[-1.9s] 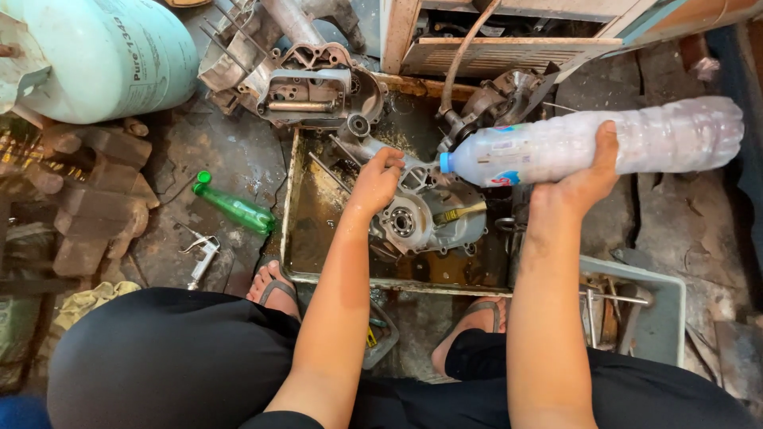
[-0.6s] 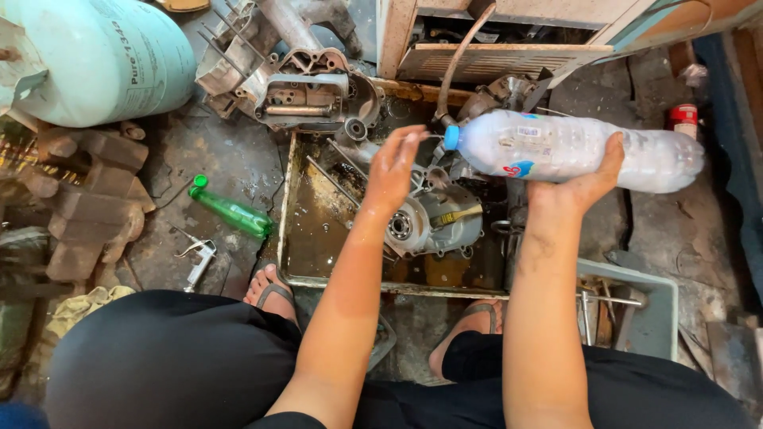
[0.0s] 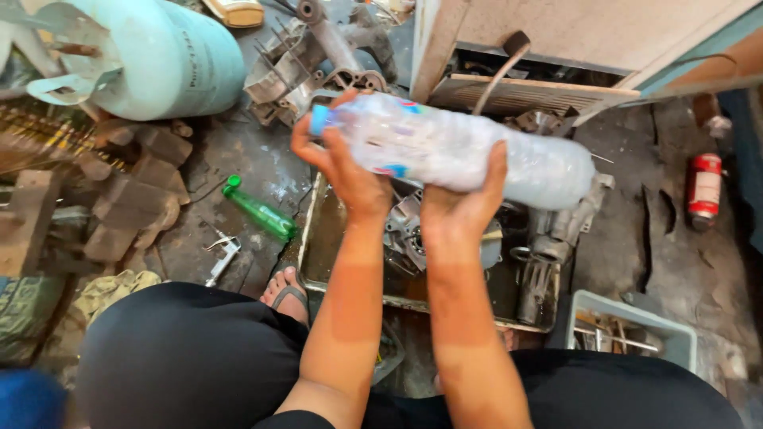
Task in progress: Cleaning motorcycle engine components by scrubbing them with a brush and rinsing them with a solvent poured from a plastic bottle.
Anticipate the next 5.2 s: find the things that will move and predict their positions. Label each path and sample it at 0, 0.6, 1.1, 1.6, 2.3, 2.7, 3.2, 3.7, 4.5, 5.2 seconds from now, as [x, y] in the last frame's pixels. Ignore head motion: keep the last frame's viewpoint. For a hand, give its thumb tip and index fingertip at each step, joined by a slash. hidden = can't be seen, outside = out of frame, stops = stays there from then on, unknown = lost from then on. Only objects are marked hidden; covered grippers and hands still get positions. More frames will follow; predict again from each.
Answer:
clear plastic bottle with blue cap: [451, 150] [423, 144] [455, 157] [427, 154] [434, 155] [471, 171] [448, 168] [423, 178] [422, 175] [426, 184]
left hand: [327, 136]/[309, 123] [347, 106]/[330, 96] [341, 159]/[359, 153] [336, 107]/[332, 106] [379, 95]/[367, 95] [362, 154]/[367, 159] [333, 133]/[333, 138] [330, 142]/[326, 145] [326, 133]/[327, 140] [410, 128]/[402, 135]
right hand: [508, 138]/[486, 126] [514, 169]/[502, 156] [475, 145]/[550, 157] [513, 174]/[523, 196] [505, 181]/[503, 197] [517, 154]/[578, 170] [516, 162]/[553, 192] [487, 180]/[508, 208] [484, 184]/[502, 209] [454, 201]/[447, 206]

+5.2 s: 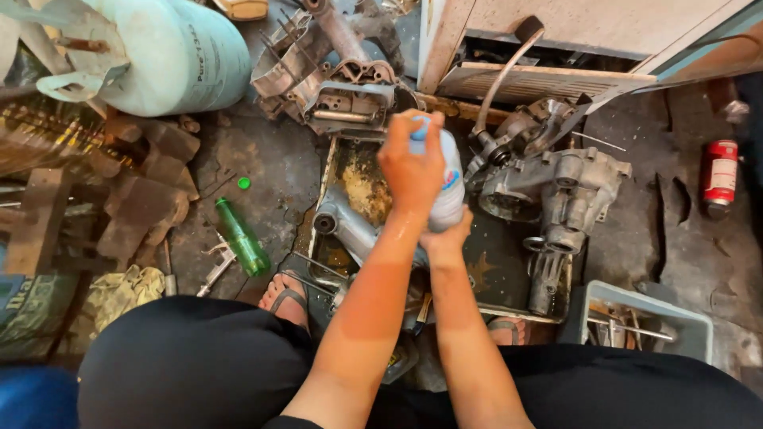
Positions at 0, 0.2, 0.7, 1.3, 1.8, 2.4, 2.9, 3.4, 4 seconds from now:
clear plastic bottle with blue cap: [441, 176] [450, 169] [463, 167] [471, 164] [447, 176] [465, 177] [457, 176] [428, 162] [474, 171]
left hand: [429, 118]/[421, 126] [357, 125]/[357, 135] [356, 147]/[356, 157] [379, 176]/[391, 178] [421, 121]/[406, 128] [360, 161]/[359, 171] [350, 158]/[361, 165] [391, 111]/[371, 120] [361, 162]/[365, 176]
right hand: [468, 194]/[460, 199] [518, 176]/[535, 200] [522, 161]/[547, 181] [473, 149]/[540, 147] [497, 193]/[486, 209] [521, 170]/[548, 187] [517, 166]/[552, 184] [495, 179]/[484, 189] [500, 163]/[546, 155]

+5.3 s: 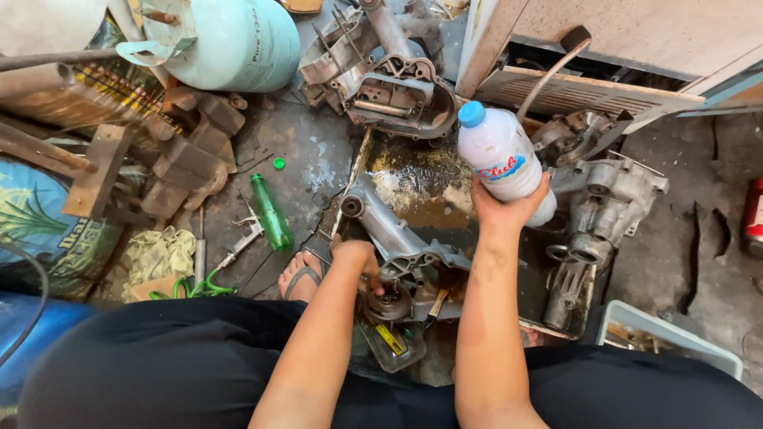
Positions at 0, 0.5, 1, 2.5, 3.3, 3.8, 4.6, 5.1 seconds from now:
clear plastic bottle with blue cap: [504, 161] [487, 154] [539, 149] [641, 189] [635, 217] [664, 244] [641, 210] [574, 187]
aluminium crankcase half with bearing and long studs: [405, 265] [412, 247] [449, 211] [460, 213] stops
left hand: [383, 286]/[367, 263] [393, 249]/[390, 240] [452, 202]/[436, 185] [468, 161]/[462, 158] [476, 143]/[484, 149] [487, 150]/[491, 155] [557, 198]/[558, 168] [583, 158]/[548, 131]
right hand: [548, 170]/[519, 157] [531, 153]/[501, 147] [612, 134]/[575, 133] [682, 163]/[666, 170] [694, 205]/[663, 203] [729, 230]/[694, 226] [721, 220]/[678, 201] [599, 226]/[563, 214]

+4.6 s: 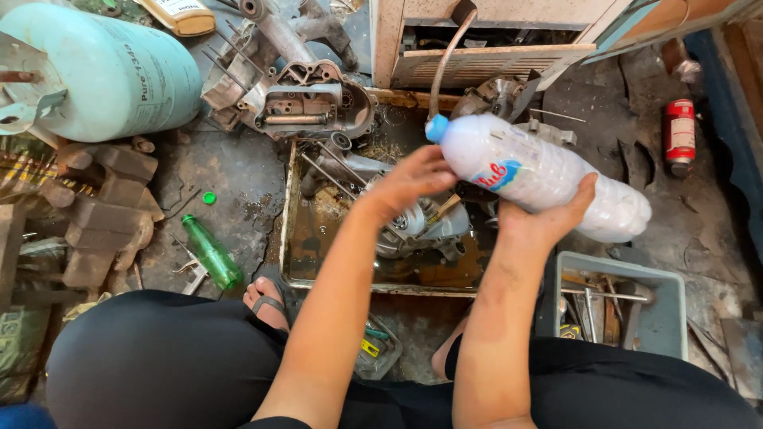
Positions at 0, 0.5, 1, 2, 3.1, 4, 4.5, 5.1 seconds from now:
clear plastic bottle with blue cap: [536, 175] [467, 169] [456, 232] [466, 281] [448, 288] [498, 286] [515, 286] [508, 282]
left hand: [456, 183]/[456, 150] [462, 141]/[433, 118] [462, 203]/[444, 180] [483, 259]/[462, 252] [467, 266]/[447, 261] [496, 252]/[478, 262] [506, 253]/[490, 266] [497, 251]/[486, 267]
right hand: [600, 172]/[568, 158] [495, 203]/[468, 196] [449, 263]/[455, 230] [451, 301]/[456, 286] [427, 307]/[440, 289] [493, 308]/[490, 288] [514, 306]/[510, 286] [506, 303]/[503, 283]

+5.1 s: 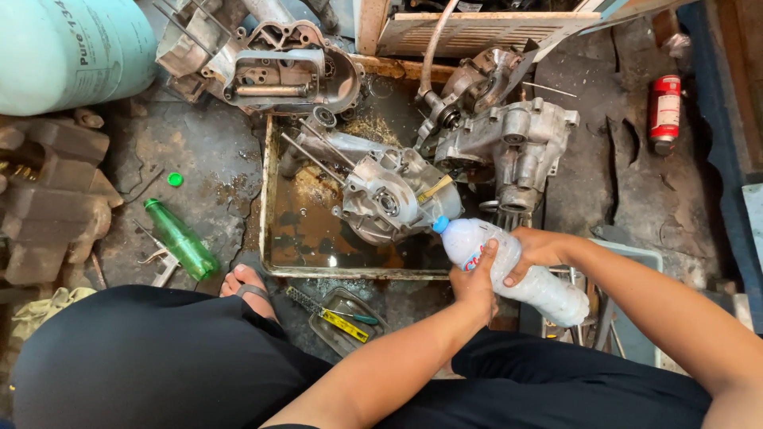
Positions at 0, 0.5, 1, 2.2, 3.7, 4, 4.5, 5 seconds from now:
clear plastic bottle with blue cap: [508, 269] [506, 271] [501, 269] [497, 272] [497, 264] [497, 263] [500, 269] [492, 266]
right hand: [504, 290]/[499, 267] [503, 289]/[498, 270] [498, 291]/[493, 271] [493, 289]/[490, 273] [490, 281]/[490, 266] [488, 281]/[490, 266] [497, 286]/[497, 270] [494, 286]/[491, 269]

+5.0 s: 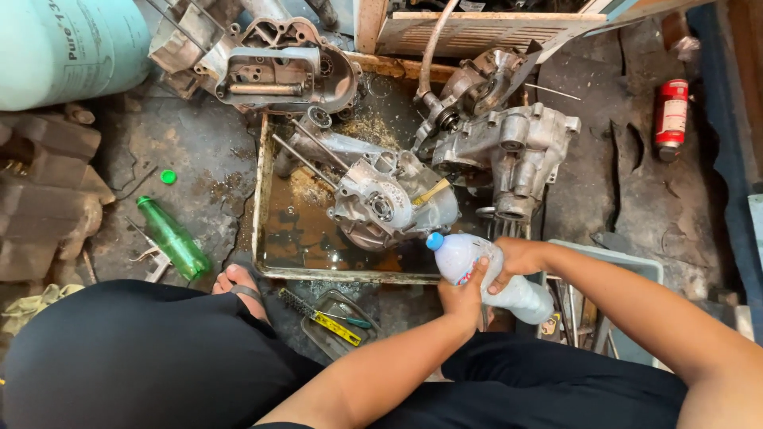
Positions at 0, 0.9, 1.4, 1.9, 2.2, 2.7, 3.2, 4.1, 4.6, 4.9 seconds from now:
clear plastic bottle with blue cap: [486, 275] [483, 275] [501, 275] [502, 282] [512, 287] [510, 282] [490, 273] [470, 271] [473, 277] [473, 279]
left hand: [491, 262]/[476, 269] [491, 259]/[469, 255] [516, 264]/[492, 255] [518, 271]/[493, 264] [526, 280]/[501, 273] [525, 271]/[500, 265] [501, 260]/[478, 257] [478, 259]/[458, 260] [479, 262]/[461, 266] [476, 265]/[461, 270]
right hand: [488, 296]/[486, 278] [475, 296]/[476, 277] [489, 296]/[485, 271] [494, 304]/[489, 279] [504, 311]/[498, 288] [502, 303]/[498, 280] [488, 293]/[487, 277] [470, 291]/[475, 276] stops

